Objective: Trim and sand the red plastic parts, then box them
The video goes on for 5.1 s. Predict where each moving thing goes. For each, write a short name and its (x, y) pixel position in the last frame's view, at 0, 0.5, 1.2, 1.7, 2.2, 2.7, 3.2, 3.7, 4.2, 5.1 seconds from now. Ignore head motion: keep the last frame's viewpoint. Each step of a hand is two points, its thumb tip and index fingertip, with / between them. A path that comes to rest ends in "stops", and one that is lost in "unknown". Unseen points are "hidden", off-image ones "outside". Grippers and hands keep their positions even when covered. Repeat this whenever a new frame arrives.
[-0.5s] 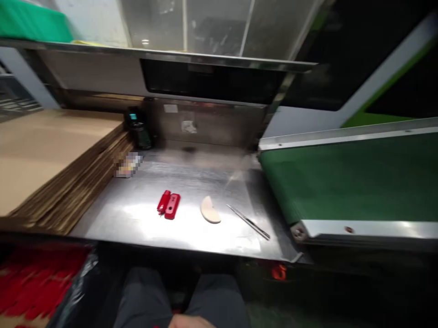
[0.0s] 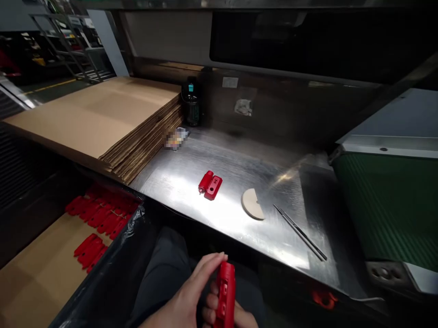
red plastic part: (225, 295) (209, 306) outside outside outside outside outside outside outside outside
utility knife: (300, 233) (300, 233) hidden hidden hidden hidden hidden hidden outside outside
left hand: outside/(218, 257) outside/(213, 273) outside/(206, 298) outside/(207, 324) outside/(207, 326) outside outside outside outside/(208, 313) outside/(212, 318)

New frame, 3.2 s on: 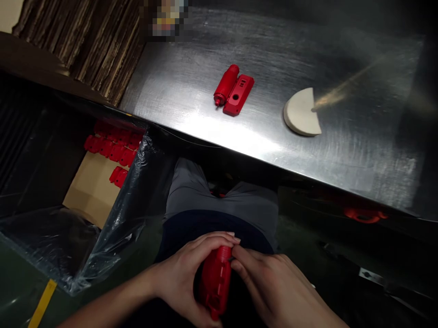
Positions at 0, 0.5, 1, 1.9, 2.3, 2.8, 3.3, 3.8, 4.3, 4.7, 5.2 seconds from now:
red plastic part: (216, 281) (217, 273) (219, 258) (222, 262) (223, 262) (221, 257) (221, 254) (220, 250) (221, 249) stops
utility knife: hidden hidden (249, 243) (251, 239) (252, 240) (251, 237) (251, 235) (249, 233) (249, 231) (250, 229) (251, 227)
left hand: outside/(236, 245) outside/(234, 238) (225, 291)/(230, 225) (230, 303)/(235, 230) (229, 301)/(234, 230) (231, 301)/(234, 228) (231, 302)/(233, 228) (233, 297)/(230, 222) (233, 297)/(231, 223) (233, 294)/(231, 220) (234, 292)/(232, 220)
right hand: (234, 261)/(232, 278) (233, 247)/(233, 270) (229, 239)/(228, 242) (234, 235)/(239, 242) (232, 232)/(232, 240) (231, 228)/(231, 238) (233, 229)/(231, 235) (233, 225)/(229, 232) (232, 224)/(229, 231) (235, 223)/(232, 229) (235, 221)/(233, 228)

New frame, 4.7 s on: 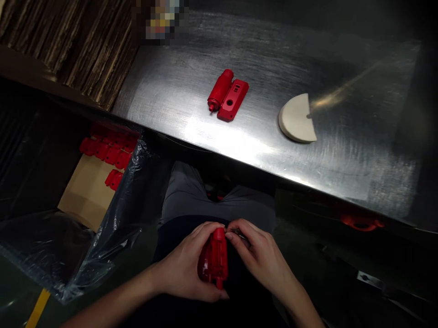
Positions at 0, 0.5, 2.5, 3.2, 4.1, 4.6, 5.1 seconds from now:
red plastic part: (214, 257) (215, 256) (194, 250) (177, 186) (182, 182) (185, 181) (181, 186)
utility knife: (244, 239) (244, 237) hidden (369, 144) stops
half-round beige sanding pad: (296, 118) (296, 118) (296, 118) (291, 114) (212, 194) (217, 189) (215, 195)
left hand: (226, 307)/(226, 228) (227, 304)/(226, 228) (176, 283)/(198, 217) (161, 201)/(167, 169) (197, 206)/(165, 167) (197, 205)/(168, 166) (189, 213)/(166, 168)
right hand: (229, 231)/(227, 237) (229, 229)/(227, 236) (399, 184)/(380, 171) (294, 117)/(309, 114) (203, 199)/(210, 206) (207, 199)/(211, 207) (199, 209)/(207, 216)

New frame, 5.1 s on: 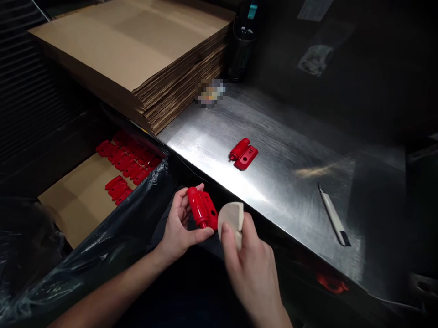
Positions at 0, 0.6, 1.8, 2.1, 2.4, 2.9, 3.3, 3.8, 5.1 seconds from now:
red plastic part: (203, 209) (202, 216) (173, 199) (90, 171) (97, 175) (107, 173) stops
red plastic part: (244, 154) (244, 154) (244, 154) (244, 154) (244, 154) (244, 154) (244, 154) (234, 149) (219, 233)
half-round beige sanding pad: (231, 222) hidden (293, 188) stops
left hand: (214, 231)/(195, 190) (199, 226)/(200, 195) (158, 203)/(163, 188) (85, 167)/(88, 166) (94, 168)/(95, 170) (104, 166)/(100, 165) (188, 162)/(189, 158) (245, 161)/(235, 146) (207, 300)/(217, 196)

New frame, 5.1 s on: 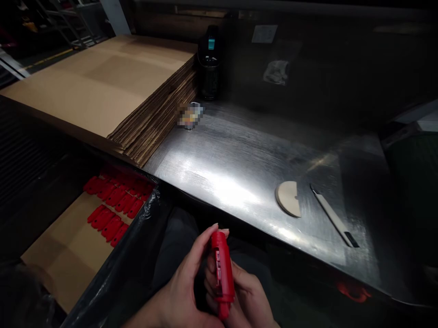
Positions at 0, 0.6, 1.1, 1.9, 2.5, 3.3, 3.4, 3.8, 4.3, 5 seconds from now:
red plastic part: (222, 272) (235, 282) (237, 279) (235, 262) (235, 253) (232, 254) (230, 256) (225, 266) (218, 267) (228, 316)
utility knife: (334, 216) (334, 216) (334, 216) (334, 216) (334, 216) (334, 216) (325, 203) (331, 208) (348, 256) (249, 296)
left hand: outside/(212, 227) outside/(230, 241) outside/(234, 241) (253, 319)/(232, 229) (252, 302)/(233, 225) (248, 303)/(228, 226) (245, 307)/(226, 228) (235, 325)/(224, 234) outside/(218, 237) outside/(239, 269)
right hand: (223, 258)/(212, 268) (238, 266)/(223, 276) (249, 266)/(230, 278) (264, 241)/(257, 246) (290, 224)/(283, 224) (307, 208)/(313, 202) (315, 206)/(324, 205) (321, 201)/(330, 204) (335, 237)/(324, 228) (249, 297)/outside

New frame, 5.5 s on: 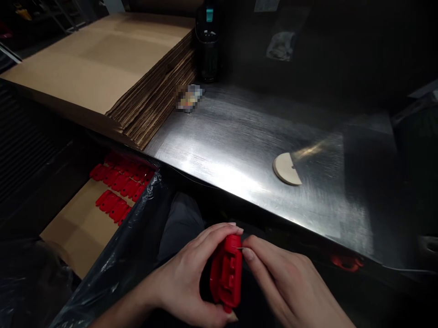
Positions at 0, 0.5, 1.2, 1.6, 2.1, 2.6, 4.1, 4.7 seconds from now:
red plastic part: (227, 272) (227, 272) (228, 275) (228, 268) (211, 246) (200, 235) (192, 215) (193, 219)
utility knife: (242, 250) (243, 250) (245, 255) (265, 243) (339, 188) (328, 200) stops
half-round beige sanding pad: (286, 169) (286, 169) (286, 169) (286, 169) (286, 169) (278, 162) (219, 221) (221, 227)
left hand: (230, 324)/(238, 229) (232, 327)/(243, 228) outside/(245, 233) (230, 316)/(246, 230) (203, 280)/(212, 212) (190, 261)/(199, 206) (206, 232)/(183, 199) (206, 234)/(183, 200)
right hand: (245, 251)/(248, 274) (252, 255)/(246, 270) (245, 256)/(248, 283) (248, 243)/(251, 261) (331, 182)/(337, 177) (281, 163)/(289, 166) (217, 226)/(221, 241) (219, 227)/(223, 242)

